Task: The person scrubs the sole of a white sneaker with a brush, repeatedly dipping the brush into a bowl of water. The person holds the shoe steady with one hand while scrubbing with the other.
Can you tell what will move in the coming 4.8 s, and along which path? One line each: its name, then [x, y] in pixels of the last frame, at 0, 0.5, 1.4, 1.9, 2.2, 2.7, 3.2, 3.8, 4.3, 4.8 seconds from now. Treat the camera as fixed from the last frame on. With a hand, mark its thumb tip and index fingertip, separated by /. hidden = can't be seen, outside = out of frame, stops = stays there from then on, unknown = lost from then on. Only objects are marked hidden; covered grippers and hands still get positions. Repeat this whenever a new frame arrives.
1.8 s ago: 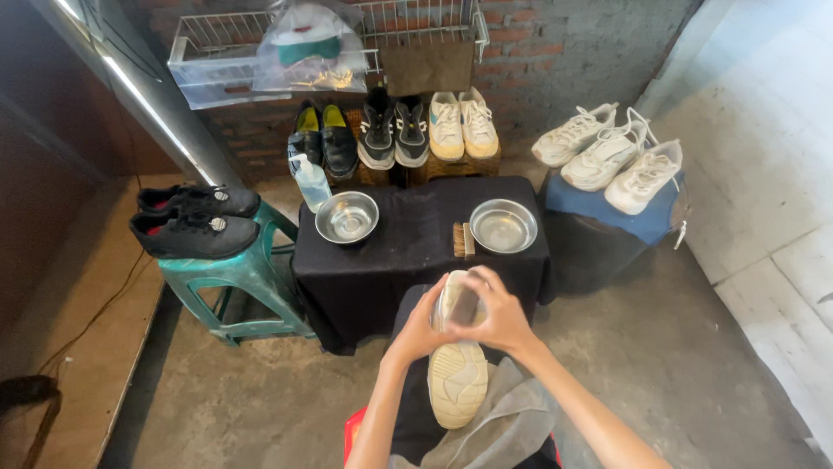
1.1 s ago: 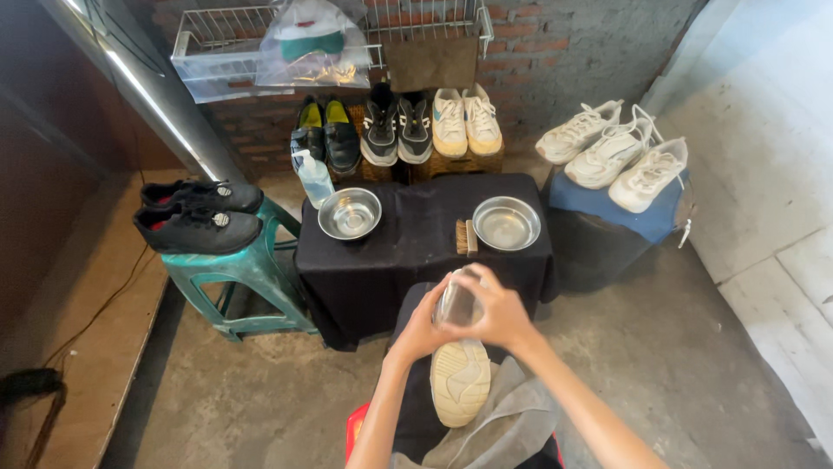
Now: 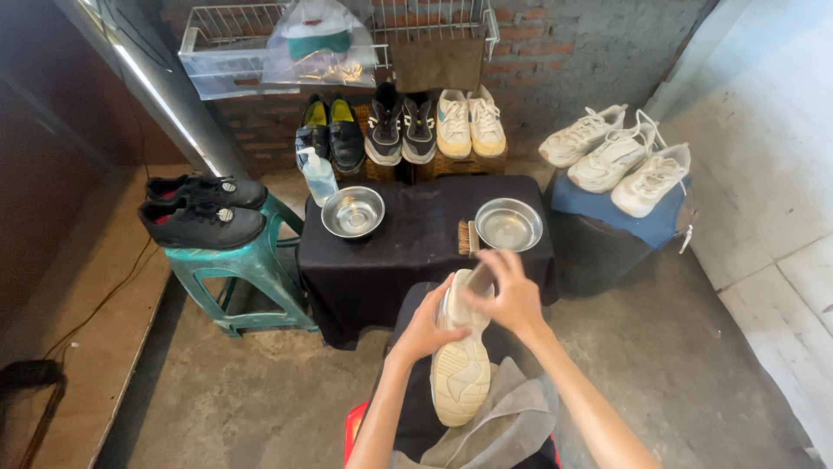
dark-backed scrubbing brush: [478, 284] [470, 287] [487, 272] [453, 306] [456, 295] [484, 287] [464, 308] [487, 304] [483, 315] [502, 283]
right hand: [459, 294]/[477, 254] [450, 298]/[473, 265] [468, 283]/[491, 249] [432, 334]/[438, 283] [434, 313]/[449, 275] [465, 305]/[483, 264] [444, 335]/[457, 292] [467, 317]/[489, 283] [461, 343]/[470, 298] [484, 305]/[498, 262]

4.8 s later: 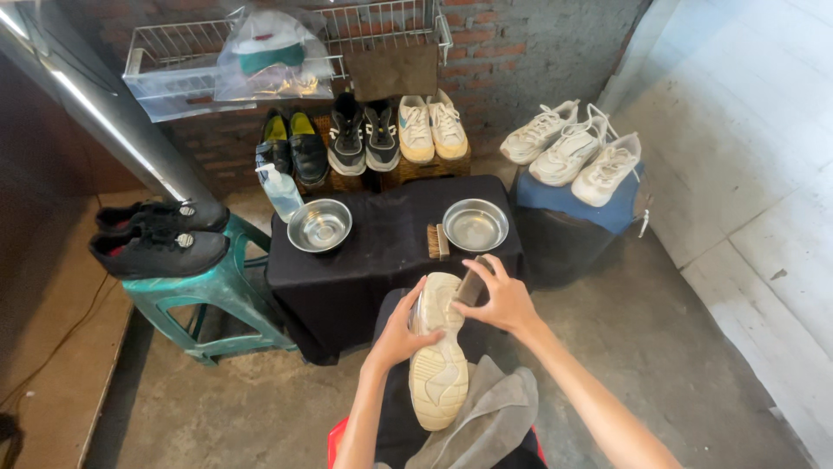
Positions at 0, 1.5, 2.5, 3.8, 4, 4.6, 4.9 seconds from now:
dark-backed scrubbing brush: [471, 284] [456, 326] [461, 316] [457, 307] [468, 297] [469, 282] [469, 287]
right hand: [455, 307]/[465, 264] [444, 361]/[437, 308] [449, 345]/[446, 298] [439, 332]/[450, 287] [449, 313]/[464, 275] [450, 304]/[461, 265] [452, 304]/[465, 265]

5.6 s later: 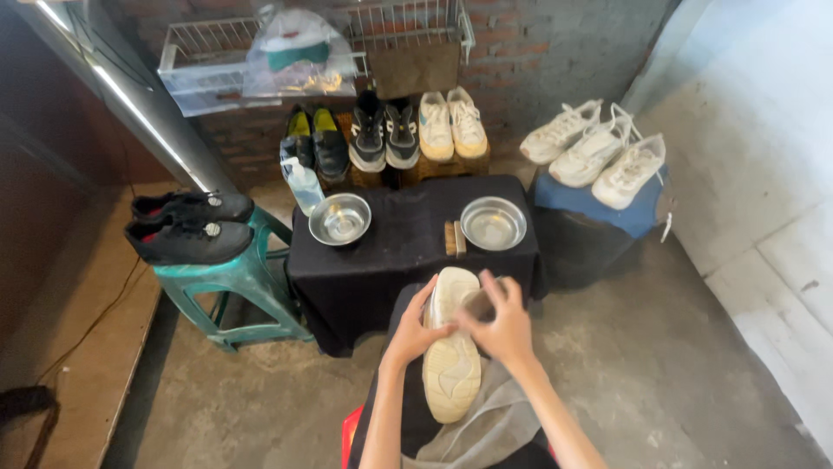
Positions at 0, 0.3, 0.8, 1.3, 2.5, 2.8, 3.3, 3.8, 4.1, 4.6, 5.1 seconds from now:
dark-backed scrubbing brush: [475, 305] [474, 312] [475, 309] [472, 307] [466, 311] [461, 315] [483, 300] [476, 294] [478, 292] [466, 315] [483, 289]
right hand: [456, 315]/[482, 275] [452, 335]/[471, 289] [449, 326]/[473, 281] [456, 328]/[473, 280] [449, 342]/[464, 287] [444, 345]/[460, 292] [464, 312]/[494, 277] [457, 315]/[473, 265] [466, 321]/[476, 266] [457, 348]/[461, 293] [469, 310]/[485, 263]

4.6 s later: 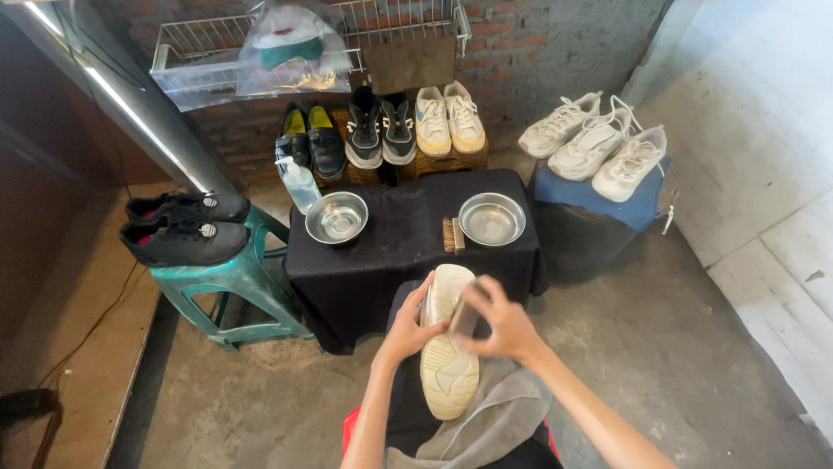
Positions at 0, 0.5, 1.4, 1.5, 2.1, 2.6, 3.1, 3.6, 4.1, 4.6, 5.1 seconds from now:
dark-backed scrubbing brush: [465, 314] [481, 286] [466, 284] [458, 301] [443, 296] [471, 260] [445, 277] [448, 266] [457, 252] [468, 252] [446, 257]
left hand: [451, 325]/[433, 273] [453, 326]/[434, 272] [447, 307]/[440, 270] [440, 310]/[435, 270] [444, 318]/[434, 272] [451, 318]/[440, 274] [448, 322]/[434, 265] [454, 305]/[435, 261] stops
right hand: [456, 347]/[459, 291] [467, 308]/[483, 260] [454, 297]/[472, 258] [441, 331]/[448, 281] [430, 326]/[441, 275] [455, 272]/[479, 249] [432, 306]/[440, 257] [432, 287]/[444, 248] [441, 259]/[467, 245] [450, 257]/[479, 253] [427, 266]/[451, 249]

